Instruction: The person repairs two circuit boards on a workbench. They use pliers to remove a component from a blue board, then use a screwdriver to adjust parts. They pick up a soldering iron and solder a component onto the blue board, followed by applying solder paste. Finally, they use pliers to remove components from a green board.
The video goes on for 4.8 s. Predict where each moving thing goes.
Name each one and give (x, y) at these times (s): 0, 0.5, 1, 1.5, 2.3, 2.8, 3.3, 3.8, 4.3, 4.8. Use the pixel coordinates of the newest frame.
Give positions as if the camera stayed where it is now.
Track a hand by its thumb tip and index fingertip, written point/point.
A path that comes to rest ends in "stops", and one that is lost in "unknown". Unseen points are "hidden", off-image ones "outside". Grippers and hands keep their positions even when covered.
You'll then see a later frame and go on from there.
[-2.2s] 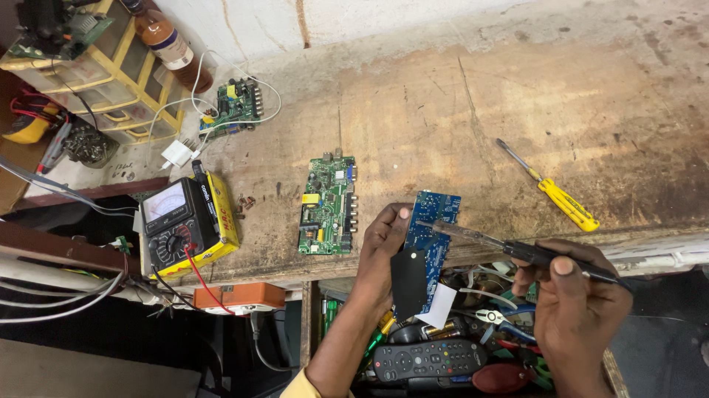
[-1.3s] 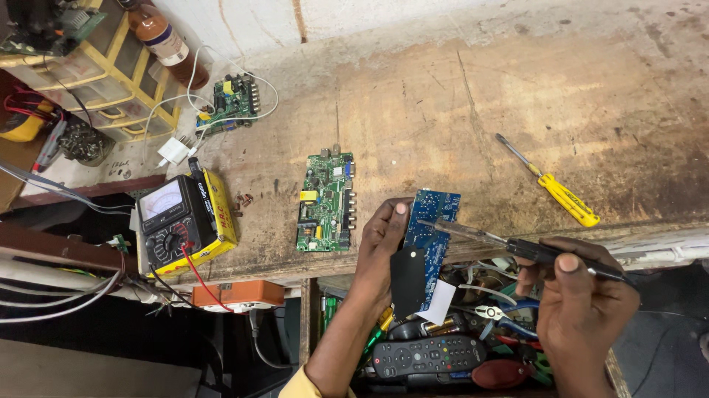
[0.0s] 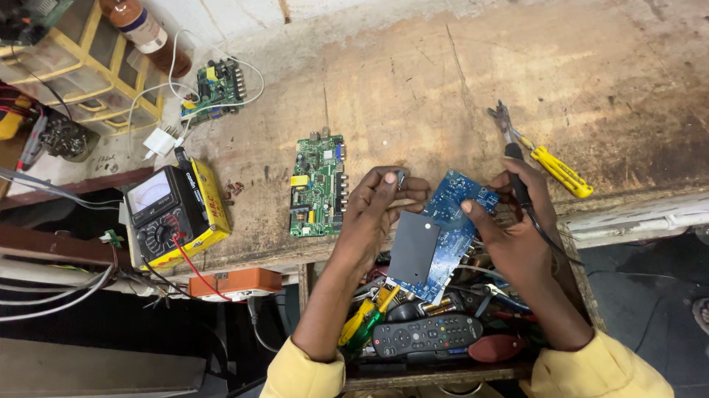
blue circuit board: (442, 235) (443, 237) (444, 237) (437, 236) (455, 229) (467, 230) (455, 241) (434, 258) (434, 263) (447, 267)
black-handled soldering iron: (515, 161) (516, 156) (516, 159) (505, 173) hidden hidden (531, 178) (508, 179) (493, 187) (528, 222)
black remote control with coloured buttons: (427, 335) (427, 335) (427, 335) (427, 335) (415, 322) (379, 282) (375, 291) stops
small white and blue solder spool: hidden hidden hidden hidden hidden hidden hidden hidden (373, 330) (385, 285)
left hand: (392, 175)/(409, 172) (401, 175)/(408, 170) (403, 171)/(400, 148) (323, 279)/(324, 269) (379, 334)/(374, 291) (357, 304)/(346, 273) (361, 337)/(370, 331) (367, 347)/(379, 344) (367, 332)/(373, 320) (399, 279)/(393, 271)
right hand: (464, 205)/(502, 162) (466, 211)/(509, 169) (466, 210)/(507, 170) (463, 221)/(492, 200) (485, 217)/(498, 205) (489, 214)/(507, 207) (475, 223)/(513, 206) (451, 237)/(496, 189) (448, 242)/(479, 199) (479, 275)/(512, 239)

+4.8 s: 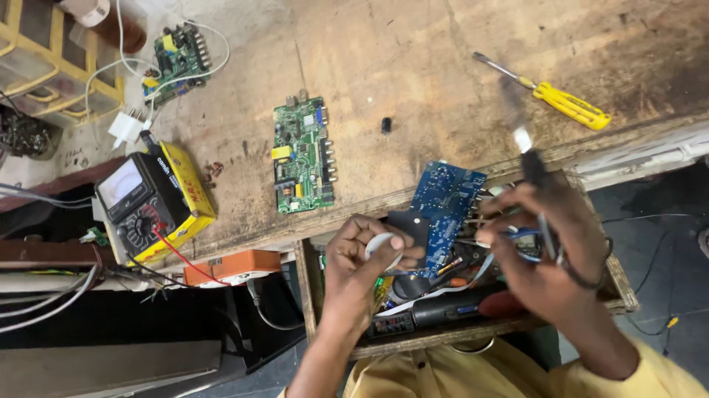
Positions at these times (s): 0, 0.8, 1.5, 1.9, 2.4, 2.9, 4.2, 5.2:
black-handled soldering iron: (532, 166) (607, 195) outside outside (640, 64) (648, 158) (621, 167) (614, 169)
small white and blue solder spool: (383, 250) (480, 232) (470, 171) (430, 131) (482, 110) (489, 102) (481, 107) (469, 105)
round tin of solder paste: hidden outside outside (623, 93) (514, 128) stops
left hand: (397, 242)/(390, 234) (509, 227)/(502, 206) (518, 169)/(514, 171) (472, 132)/(464, 136) (510, 124)/(500, 120) (511, 117)/(503, 122) (509, 120)/(501, 124) (508, 121)/(501, 127)
right hand: (480, 228)/(514, 186) (546, 245)/(613, 221) outside (613, 108)/(694, 40) (579, 132)/(620, 83) (656, 187)/(674, 161) (651, 187)/(649, 167) (644, 187)/(642, 166)

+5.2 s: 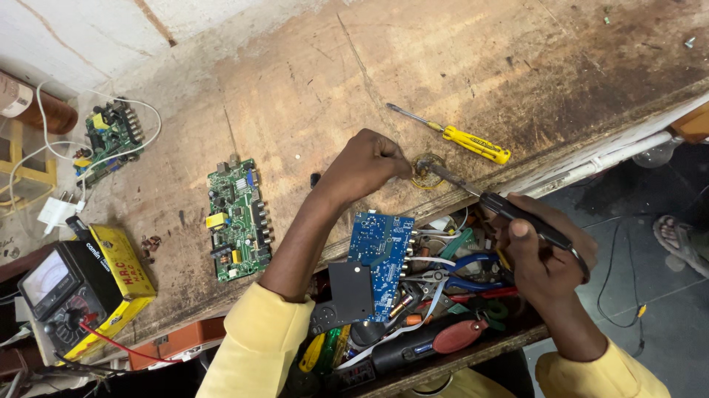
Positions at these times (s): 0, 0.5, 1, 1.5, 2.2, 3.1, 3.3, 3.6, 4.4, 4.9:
black-handled soldering iron: (495, 203) (553, 192) (606, 198) (452, 294) (445, 282) (431, 292) stops
small white and blue solder spool: (370, 163) (364, 164) (312, 268) (319, 268) stops
left hand: (409, 170)/(407, 175) (392, 171)/(388, 171) (339, 262)/(335, 263) (338, 265)/(333, 266) (345, 264)/(340, 267) stops
right hand: (518, 217)/(517, 197) (587, 219)/(575, 201) (617, 234)/(607, 221) (455, 300)/(460, 272) (456, 295)/(461, 268) (444, 318)/(450, 283) (441, 315)/(448, 283) (438, 308)/(447, 283) (442, 302)/(453, 280) (442, 305)/(452, 280)

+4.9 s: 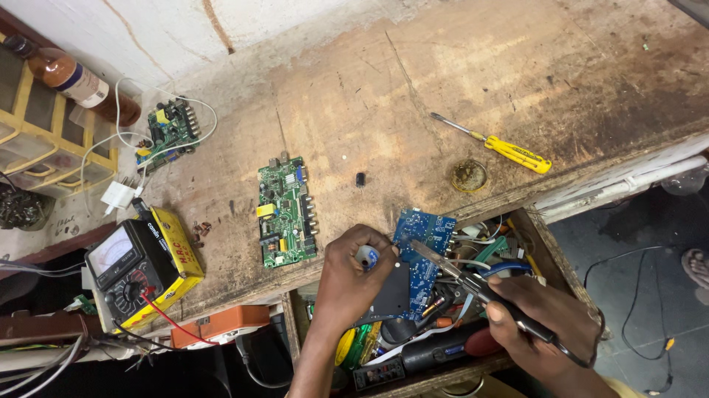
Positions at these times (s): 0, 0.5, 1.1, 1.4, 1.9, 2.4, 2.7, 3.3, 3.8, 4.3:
black-handled soldering iron: (476, 287) (476, 288) (479, 288) (480, 289) (467, 293) (469, 292) (489, 285) stops
right hand: (488, 302)/(500, 279) (490, 302)/(499, 279) (493, 301)/(503, 278) (492, 301)/(503, 279) (480, 315)/(488, 287) (484, 315)/(493, 286) (502, 294)/(503, 272) (511, 288)/(509, 269) stops

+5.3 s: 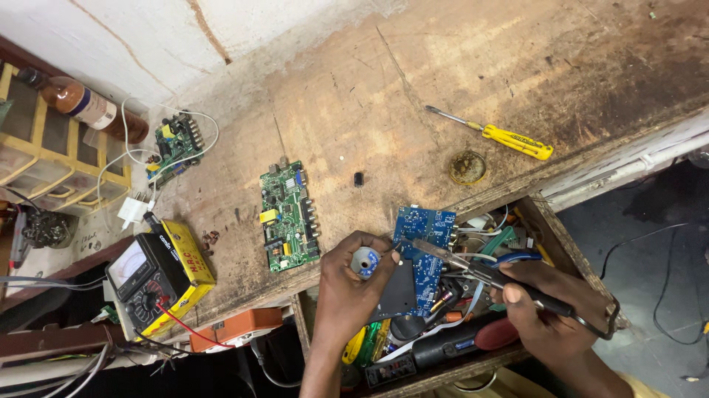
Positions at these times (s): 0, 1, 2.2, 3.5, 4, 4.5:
black-handled soldering iron: (491, 277) (544, 228) (555, 220) hidden hidden hidden
small white and blue solder spool: (364, 262) hidden (229, 216) stops
green circuit board: (289, 216) (289, 216) (287, 222) (356, 236) (329, 242) (344, 230)
left hand: (392, 255)/(389, 252) (222, 211)/(217, 188) (275, 259)/(257, 258) (322, 295)/(297, 244) (302, 301)/(266, 253) (319, 284)/(296, 245)
right hand: (511, 282)/(512, 262) (600, 243)/(572, 234) (579, 235)/(577, 221) unknown

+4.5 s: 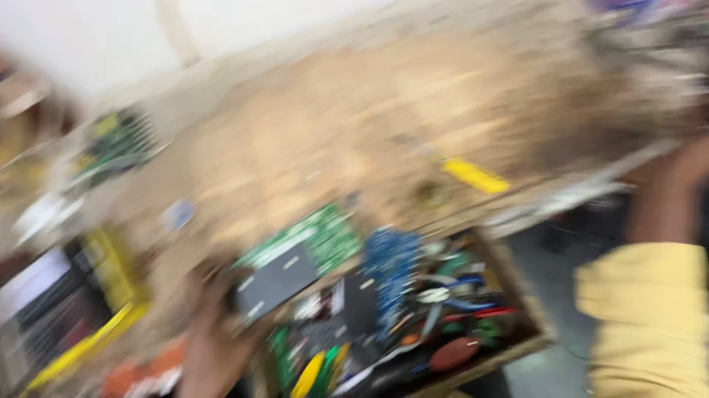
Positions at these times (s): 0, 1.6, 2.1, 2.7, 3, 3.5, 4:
green circuit board: (297, 260) (233, 280) (229, 269) (218, 273) (220, 279) (235, 279) (238, 279)
blue-handled pliers: (452, 296) (452, 296) (449, 303) (445, 312) (443, 317) (284, 326) (278, 324)
left hand: (271, 318)/(248, 277) (193, 304)/(194, 322) (159, 312)/(163, 300) (149, 318)/(169, 322) (144, 325)/(166, 329) (163, 329)/(182, 328) (166, 332)/(183, 327)
right hand: outside (554, 202)/(550, 184) (457, 334)/(435, 290) (462, 325)/(457, 295) (433, 345)/(438, 318) (307, 340)/(293, 347) (302, 328)/(287, 344)

